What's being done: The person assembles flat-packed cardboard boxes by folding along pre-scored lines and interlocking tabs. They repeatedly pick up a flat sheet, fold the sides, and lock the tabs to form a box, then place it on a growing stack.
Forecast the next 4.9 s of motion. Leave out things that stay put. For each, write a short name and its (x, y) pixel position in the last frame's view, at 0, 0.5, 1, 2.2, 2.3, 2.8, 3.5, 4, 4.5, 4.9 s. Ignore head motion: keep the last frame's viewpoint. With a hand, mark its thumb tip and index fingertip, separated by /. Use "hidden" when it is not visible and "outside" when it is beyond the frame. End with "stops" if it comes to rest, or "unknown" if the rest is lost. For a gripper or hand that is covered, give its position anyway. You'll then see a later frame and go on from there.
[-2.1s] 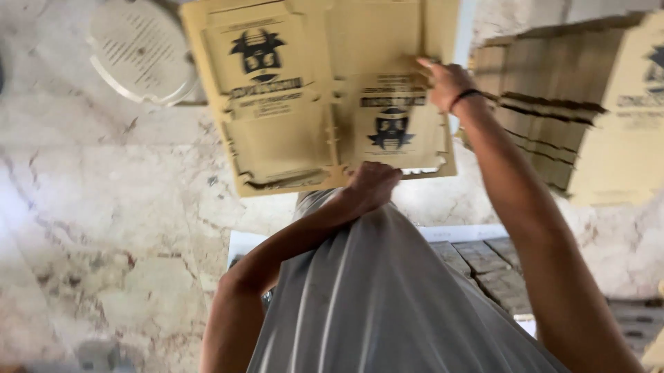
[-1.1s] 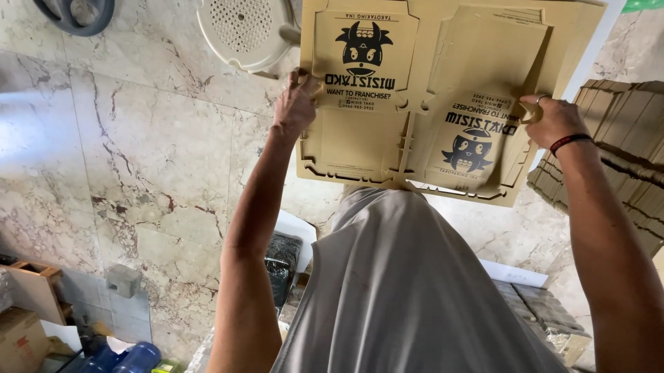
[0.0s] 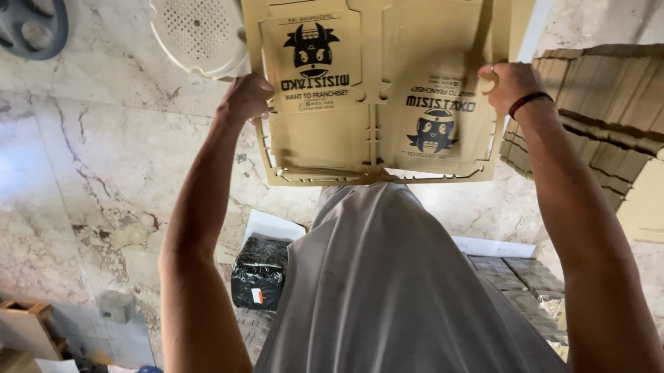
die-cut cardboard waste frame: (371, 81) (385, 65) (402, 65) outside outside outside outside outside stops
bunch of printed cardboard box blanks: (316, 93) (316, 93) (316, 93) (316, 93) (316, 93) (316, 93) (316, 93) (316, 93) (323, 106) (348, 122)
left hand: (265, 114)/(272, 92) (237, 84)/(262, 65) (266, 53)/(276, 46) outside outside outside outside (281, 114)/(240, 109) (299, 155)/(272, 153) (328, 169)/(322, 159)
right hand: (500, 93)/(480, 72) (545, 80)/(538, 53) (585, 74)/(570, 50) outside outside outside outside (417, 117)/(430, 90) (376, 145)/(382, 126) (394, 132)/(403, 124)

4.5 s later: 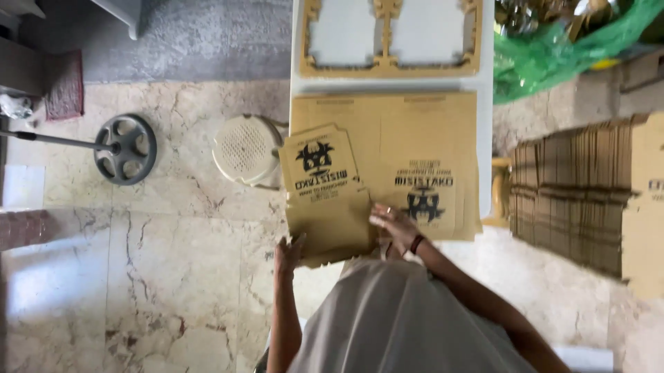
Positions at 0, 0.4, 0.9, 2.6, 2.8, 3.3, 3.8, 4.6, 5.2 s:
bunch of printed cardboard box blanks: (327, 194) (347, 204) (632, 211) outside stops
printed cardboard sheet with two box blanks: (384, 166) (384, 166) (384, 166) (384, 166) (384, 166) (359, 160) (357, 159) (362, 159) (377, 159)
left hand: (307, 233)/(287, 235) (326, 237)/(324, 233) (565, 232)/(535, 222) (349, 187)/(323, 174) (289, 215)/(287, 210) (295, 216)/(283, 205) (307, 220)/(288, 203) (301, 227)/(277, 208) (309, 222)/(287, 207)
right hand: (369, 219)/(375, 206) (387, 211)/(396, 206) outside (638, 285)/(647, 279) (488, 239)/(500, 235) (453, 229)/(459, 229) (457, 227)/(461, 230) (453, 228)/(464, 231) (454, 221)/(463, 225)

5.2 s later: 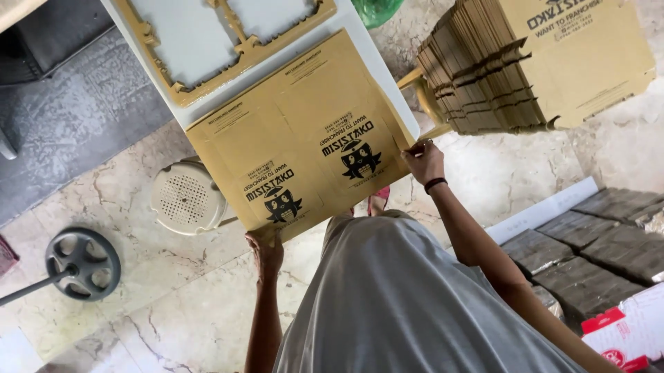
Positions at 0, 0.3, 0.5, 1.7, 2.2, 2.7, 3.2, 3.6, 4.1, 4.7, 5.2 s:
printed cardboard sheet with two box blanks: (301, 140) (303, 140) (303, 142) (297, 173) (298, 168) (298, 165) (295, 166) (297, 164) (299, 162) (296, 164) (299, 171)
left hand: (278, 232)/(251, 231) (279, 231)/(248, 232) (278, 231)/(248, 231) (280, 248)/(249, 238) (375, 197)/(383, 156) (388, 197)/(384, 153) (372, 182)/(383, 155) (370, 178)/(384, 153) (381, 179)/(377, 154) (366, 158)/(367, 119) (382, 130)/(341, 102)
right hand: (400, 153)/(410, 151) (391, 149)/(392, 147) (388, 149)/(388, 144) (401, 187)/(404, 187) (390, 198)/(391, 211) (394, 193)/(395, 206) (391, 194)/(391, 203) (392, 193)/(391, 203) (412, 174)/(410, 179) (382, 156)/(392, 178) (386, 144)/(383, 156)

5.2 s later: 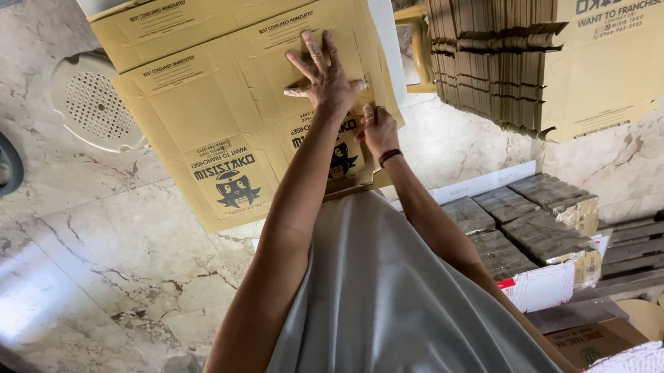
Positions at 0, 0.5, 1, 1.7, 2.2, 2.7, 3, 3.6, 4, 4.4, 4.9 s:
printed cardboard sheet with two box blanks: (254, 112) (253, 106) (249, 122) (251, 117) (254, 131) (247, 113) (251, 116) (262, 129) (258, 123) (263, 123) (257, 126)
left hand: (365, 83)/(323, 32) (354, 97)/(320, 41) (337, 101)/(320, 55) (327, 99)/(345, 59) (338, 100)/(346, 57) (319, 99)/(346, 56) (248, 99)/(209, 55) (245, 169)/(232, 132) (288, 191)/(267, 135) (275, 185)/(268, 137) (262, 177)/(270, 136)
right hand: (367, 106)/(360, 120) (370, 95)/(363, 112) (373, 80)/(364, 101) (343, 64)/(358, 94) (353, 62)/(354, 81) (425, 116)/(411, 121) (372, 196)/(364, 193) (284, 203)/(293, 198) (277, 195)/(285, 203) (278, 200)/(283, 198) (264, 202)/(278, 204)

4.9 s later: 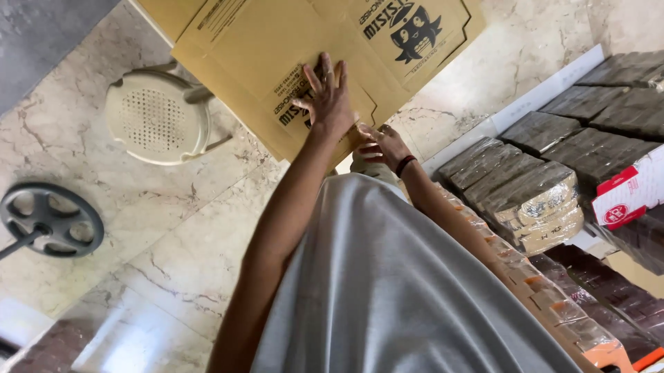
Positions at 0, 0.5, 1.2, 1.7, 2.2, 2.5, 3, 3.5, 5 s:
printed cardboard sheet with two box blanks: (327, 47) (334, 62) (324, 58) (325, 16) (320, 12) (318, 19) (304, 32) (303, 27) (307, 40)
left hand: (342, 110)/(340, 57) (307, 120)/(321, 73) (273, 151)/(284, 156) (276, 129)/(295, 135) (255, 128)/(285, 135) (249, 119)/(273, 120) (243, 109)/(271, 119) (239, 118)/(260, 116) (256, 139)/(258, 135)
right hand: (357, 127)/(367, 133) (327, 158)/(330, 172) (309, 182)/(323, 179) (296, 134)/(314, 128) (283, 120)/(303, 125) (260, 116)/(290, 113) (229, 109)/(261, 112) (244, 106)/(273, 118) (363, 60)/(370, 60)

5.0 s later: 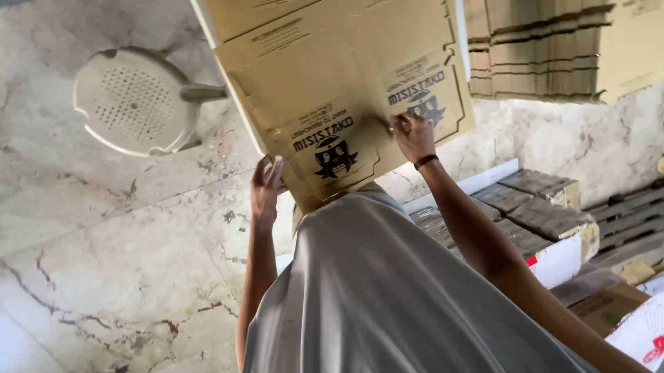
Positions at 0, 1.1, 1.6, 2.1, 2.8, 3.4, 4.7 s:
printed cardboard sheet with two box blanks: (348, 91) (372, 84) (364, 80) stops
left hand: (277, 159)/(273, 156) (342, 105)/(309, 80) (353, 100)/(315, 59) (334, 106)/(316, 58) (359, 99)/(350, 109) (381, 84)/(369, 106) (364, 88)/(372, 87)
right hand: (385, 122)/(389, 122) (378, 126)/(378, 139) (375, 111)/(375, 127) (382, 94)/(384, 115) (367, 119)/(376, 125) (375, 88)/(399, 102) (366, 82)/(387, 92)

